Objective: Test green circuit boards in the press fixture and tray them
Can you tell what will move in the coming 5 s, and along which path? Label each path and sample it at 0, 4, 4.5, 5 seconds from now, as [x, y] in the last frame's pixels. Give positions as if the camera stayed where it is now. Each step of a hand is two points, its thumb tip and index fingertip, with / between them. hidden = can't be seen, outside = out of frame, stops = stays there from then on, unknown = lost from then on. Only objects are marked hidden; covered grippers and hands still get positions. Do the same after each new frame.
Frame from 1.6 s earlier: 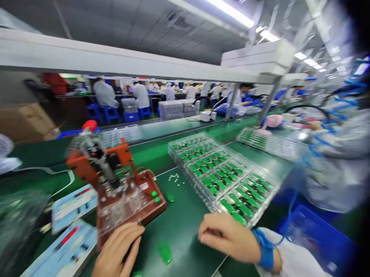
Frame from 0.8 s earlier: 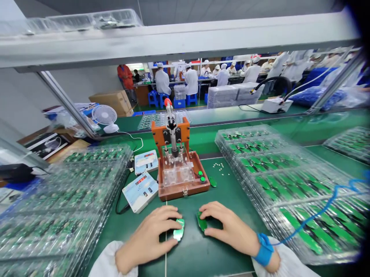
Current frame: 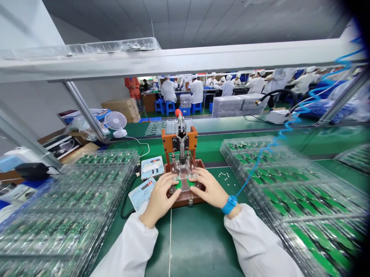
red-handled press lever: [179, 114] [183, 154] stops
left hand: [179, 188]/[179, 184] [204, 216]/[209, 207] [203, 214]/[212, 205] [206, 215]/[211, 213]
right hand: [191, 187]/[188, 182] [184, 166]/[176, 155] stops

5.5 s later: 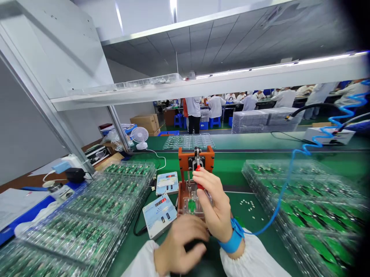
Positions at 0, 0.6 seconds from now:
left hand: [205, 245]/[210, 242] [167, 218]/[171, 186]

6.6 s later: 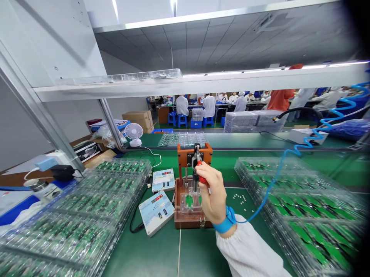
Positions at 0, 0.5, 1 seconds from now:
red-handled press lever: [201, 172] [196, 125] [195, 131]
right hand: [202, 183]/[197, 171] [194, 115]/[189, 121] [217, 152]/[216, 151]

